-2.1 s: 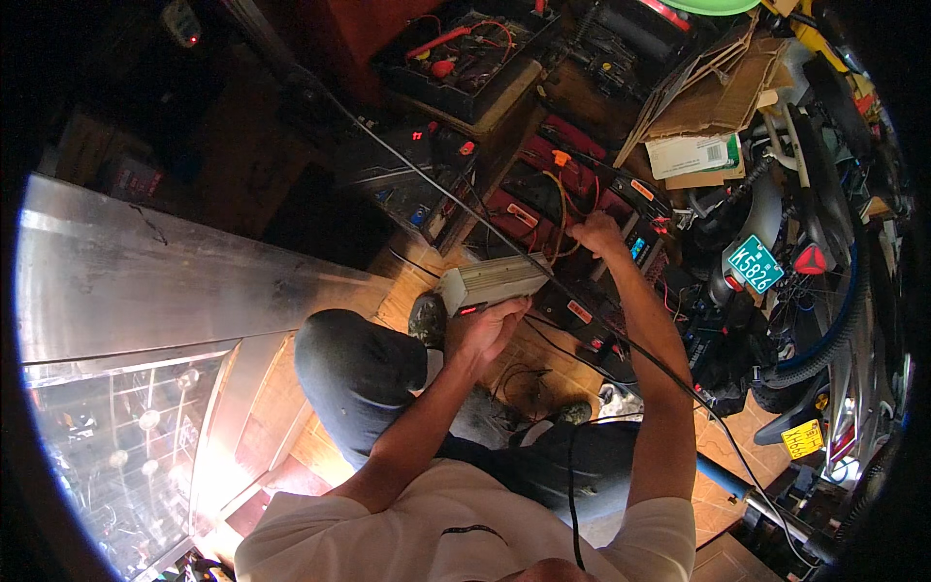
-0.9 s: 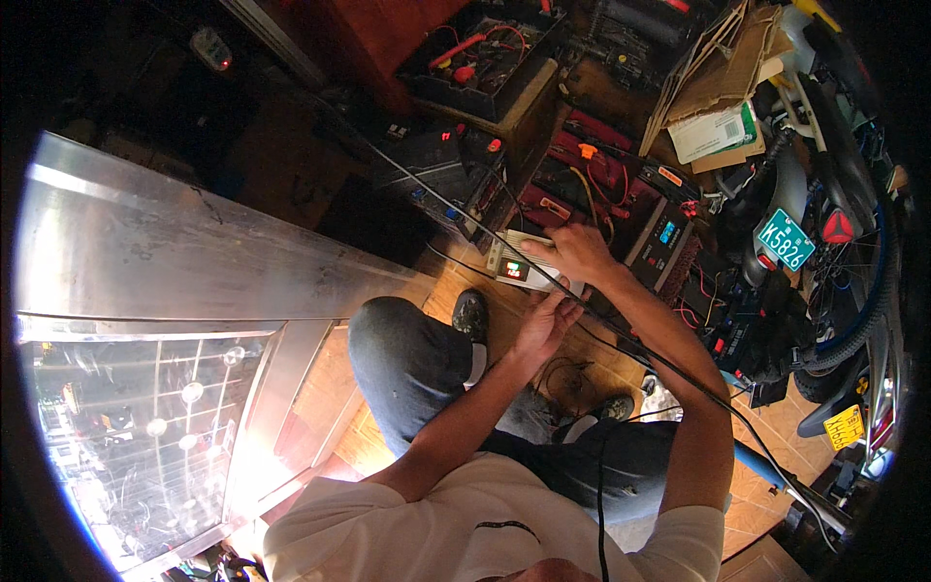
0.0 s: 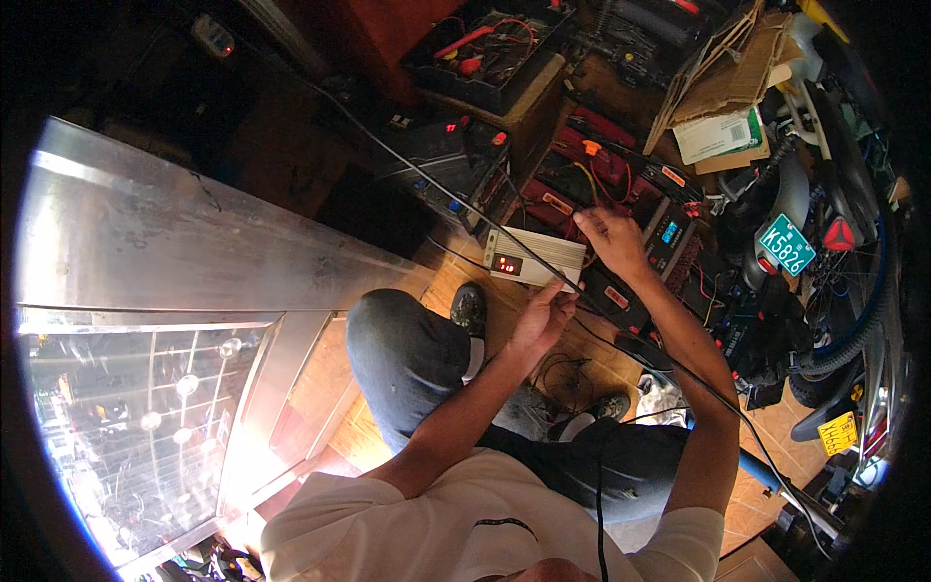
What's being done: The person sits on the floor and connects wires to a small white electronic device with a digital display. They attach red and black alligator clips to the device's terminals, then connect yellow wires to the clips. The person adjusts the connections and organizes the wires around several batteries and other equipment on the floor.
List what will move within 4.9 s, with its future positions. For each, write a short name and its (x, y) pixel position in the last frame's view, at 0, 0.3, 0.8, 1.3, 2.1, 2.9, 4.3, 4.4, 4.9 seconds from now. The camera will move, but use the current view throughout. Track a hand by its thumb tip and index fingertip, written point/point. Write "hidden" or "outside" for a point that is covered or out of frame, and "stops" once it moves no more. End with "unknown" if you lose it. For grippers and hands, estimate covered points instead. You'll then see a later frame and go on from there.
silver-white battery tester with digital display: (535, 259) (536, 259) (537, 259) (537, 260) (533, 263) (527, 274) (576, 235) (576, 235) (590, 200)
black alligator clip on yellow wire: hidden hidden hidden hidden (551, 172) (568, 172) (611, 131) (611, 130) hidden
left hand: (559, 278)/(565, 272) (561, 278)/(565, 271) (562, 279)/(564, 274) (560, 281)/(565, 272) (557, 280)/(562, 274) (551, 289)/(556, 283) (606, 245)/(606, 242) (605, 245)/(606, 242) (619, 228)/(607, 218)
right hand: (577, 218)/(586, 220) (578, 217)/(588, 220) (578, 219)/(589, 218) (582, 215)/(593, 218) (599, 178)/(611, 190) (564, 201)/(575, 173) (594, 153)/(607, 136) (593, 154)/(606, 137) (639, 200)/(641, 195)

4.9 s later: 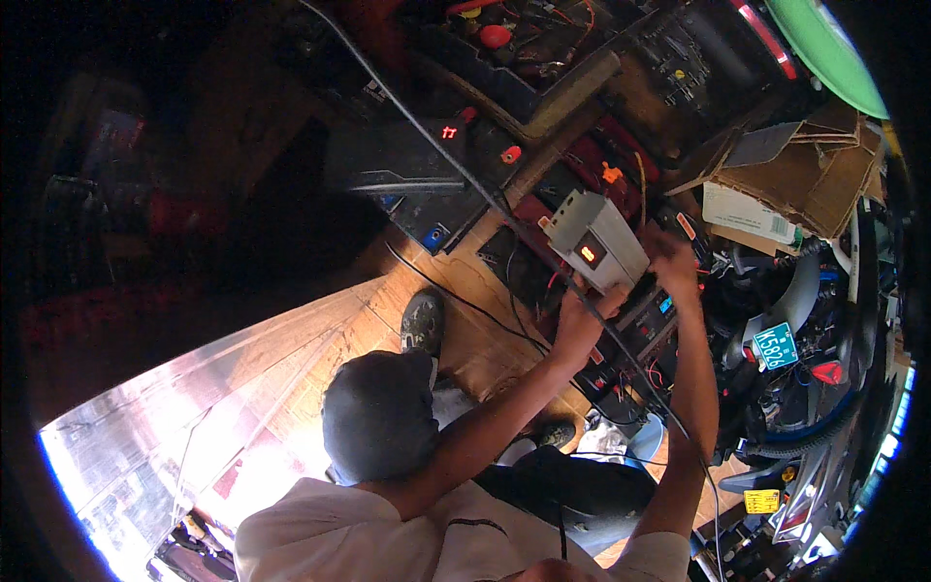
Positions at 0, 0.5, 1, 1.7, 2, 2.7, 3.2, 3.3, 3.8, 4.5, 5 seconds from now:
silver-white battery tester with digital display: (596, 242) (570, 239) (552, 241) (552, 240) (551, 241) (553, 242) (566, 244) stops
red alligator clip on yellow wire: hidden hidden (617, 268) (620, 263) (620, 262) (629, 253) (659, 194) (658, 192) (654, 193) (659, 196) (660, 197)
left hand: (621, 289)/(608, 266) (602, 274)/(591, 249) (584, 271)/(575, 249) (581, 269)/(570, 245) (582, 269)/(575, 247) (584, 270)/(577, 249) (591, 274)/(585, 256) stops
right hand: (645, 245)/(647, 237) (611, 278)/(617, 254) (604, 275)/(623, 257) (595, 269)/(619, 237) (600, 264)/(615, 249) (616, 257)/(627, 252) (656, 196)/(666, 195) (655, 194)/(663, 194) (645, 196)/(660, 190) (658, 228)/(662, 208) (659, 225)/(657, 214)

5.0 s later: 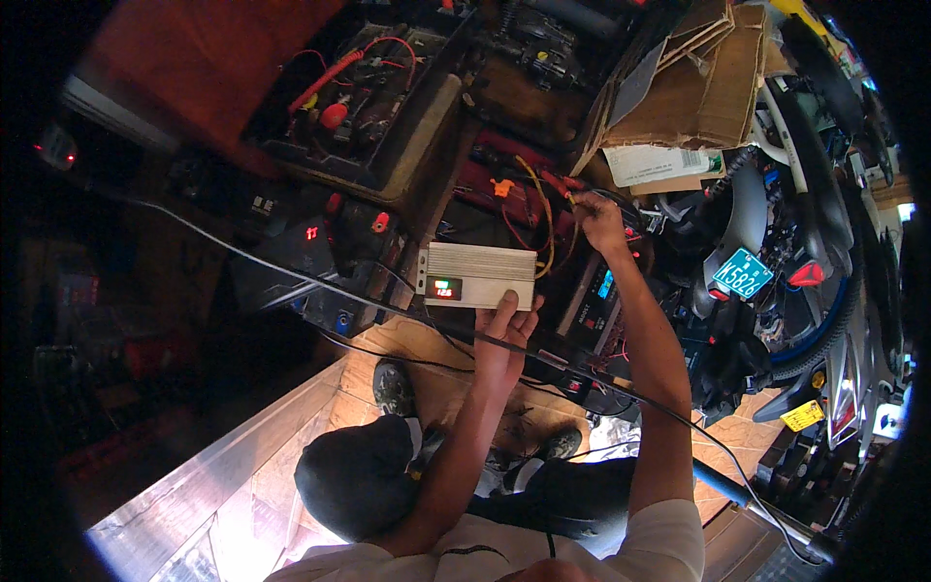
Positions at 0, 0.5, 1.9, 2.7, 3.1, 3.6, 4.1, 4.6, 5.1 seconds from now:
silver-white battery tester with digital display: (479, 276) (480, 277) (482, 280) (480, 280) (482, 280) (484, 282) (453, 243) (456, 236) (450, 235)
red alligator clip on yellow wire: (563, 185) (563, 185) (563, 185) (563, 185) (564, 182) (559, 184) (598, 176) (567, 325) (615, 348)
left hand: (510, 297)/(506, 281) (514, 297)/(510, 280) (518, 297)/(514, 284) (517, 298)/(513, 285) (516, 298)/(514, 284) (516, 301)/(518, 286) (493, 270)/(488, 255) (483, 264)/(479, 250) (478, 264)/(475, 248)
right hand: (579, 210)/(573, 200) (563, 206)/(584, 190) (551, 201)/(592, 182) (548, 192)/(585, 181) (552, 190)/(585, 182) (555, 187)/(578, 184) (607, 188)/(594, 196) (576, 319)/(560, 320) (612, 334)/(589, 337)

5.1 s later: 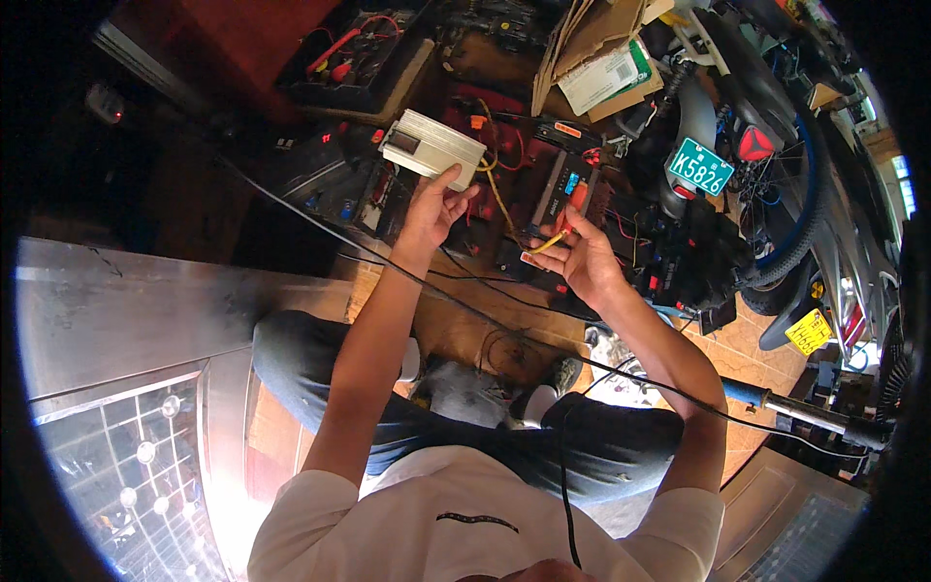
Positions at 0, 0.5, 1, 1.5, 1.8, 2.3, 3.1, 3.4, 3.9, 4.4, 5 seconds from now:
silver-white battery tester with digital display: (433, 150) (437, 151) (438, 161) (446, 169) (446, 171) (436, 192) (456, 209) (462, 211) (495, 250) (476, 260) (479, 260)
red alligator clip on yellow wire: (573, 208) (530, 218) (487, 265) (495, 269) (490, 265) (492, 272) stops
black alligator clip on yellow wire: hidden hidden hidden hidden hidden hidden (488, 102) (475, 103) (459, 201) (439, 212) (434, 207)
left hand: (457, 168)/(456, 162) (461, 169)/(460, 165) (465, 186)/(457, 174) (472, 192)/(464, 179) (474, 194)/(465, 181) (470, 208)/(459, 198) (488, 216)/(483, 209) (496, 220)/(489, 212) (531, 258)/(526, 249) (509, 274)/(513, 263) (511, 271)/(517, 262)
right hand: (574, 208)/(558, 221) (527, 248)/(531, 233) (493, 278)/(510, 267) (489, 277)/(503, 273) (490, 274)/(505, 281) (522, 185)/(529, 182) (472, 130)/(488, 119) (468, 120)/(483, 103) (471, 215)/(455, 188) (454, 226)/(442, 200) (450, 216)/(449, 195)

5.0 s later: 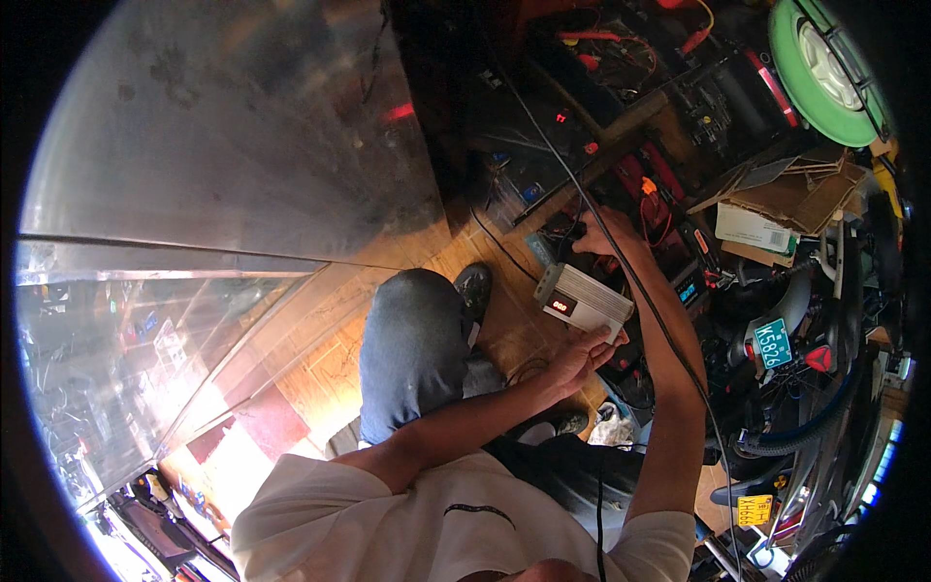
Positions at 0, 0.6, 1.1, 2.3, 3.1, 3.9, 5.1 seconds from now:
silver-white battery tester with digital display: (585, 303) (565, 278) (559, 270) (552, 263) (554, 265) (552, 271) (550, 282)
black alligator clip on yellow wire: (570, 230) hidden hidden hidden hidden hidden (611, 206)
left hand: (607, 330)/(612, 325) (586, 306)/(589, 301) (578, 298)/(581, 289) (571, 290)/(573, 279) (573, 292)/(575, 283) (574, 299)/(576, 289) (568, 309)/(570, 304)
right hand: (580, 248)/(587, 228) (630, 243)/(647, 227) (642, 320)/(658, 302) (637, 324)/(653, 304) (635, 324)/(652, 304) (624, 254)/(646, 226) (605, 231)/(625, 214)

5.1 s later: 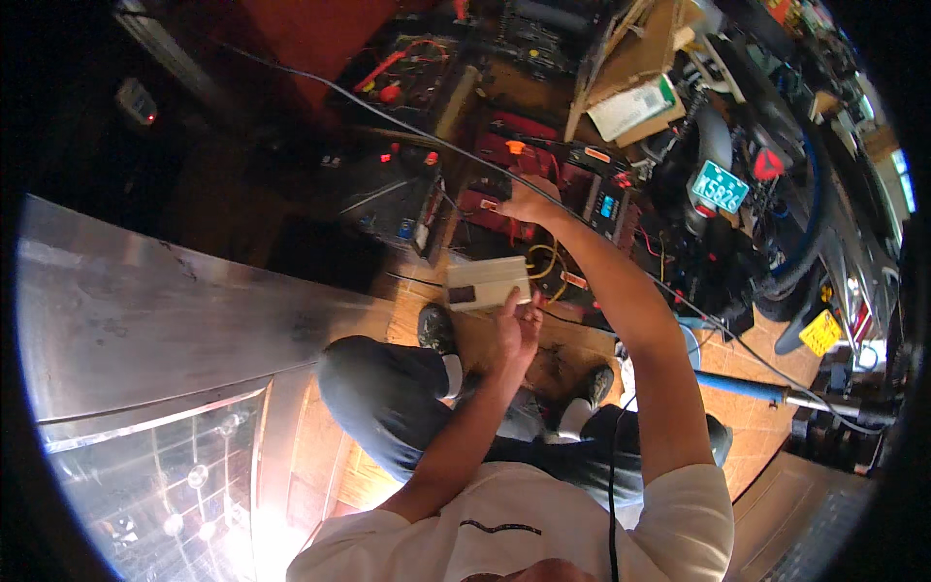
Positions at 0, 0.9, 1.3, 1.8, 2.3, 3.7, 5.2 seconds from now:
silver-white battery tester with digital display: (487, 282) (450, 268) (463, 265) (449, 335) (433, 558) outside (617, 202)
red alligator clip on yellow wire: hidden (524, 285) (520, 283) (533, 329) (478, 390) (629, 371) (672, 315)
black alligator clip on yellow wire: (495, 186) (506, 282) (522, 298) (555, 346) (497, 359) (615, 329) (666, 232)
left hand: (516, 293)/(518, 287) (476, 285)/(479, 281) (489, 290)/(487, 280) (475, 372)/(462, 344) (435, 574)/(542, 484) (321, 18)/(407, 2) (620, 287)/(624, 269)
right hand: (502, 210)/(513, 183) (536, 290)/(531, 292) (528, 288)/(527, 288) (549, 326)/(540, 327) (518, 421)/(494, 359) (620, 366)/(589, 326) (677, 253)/(654, 249)

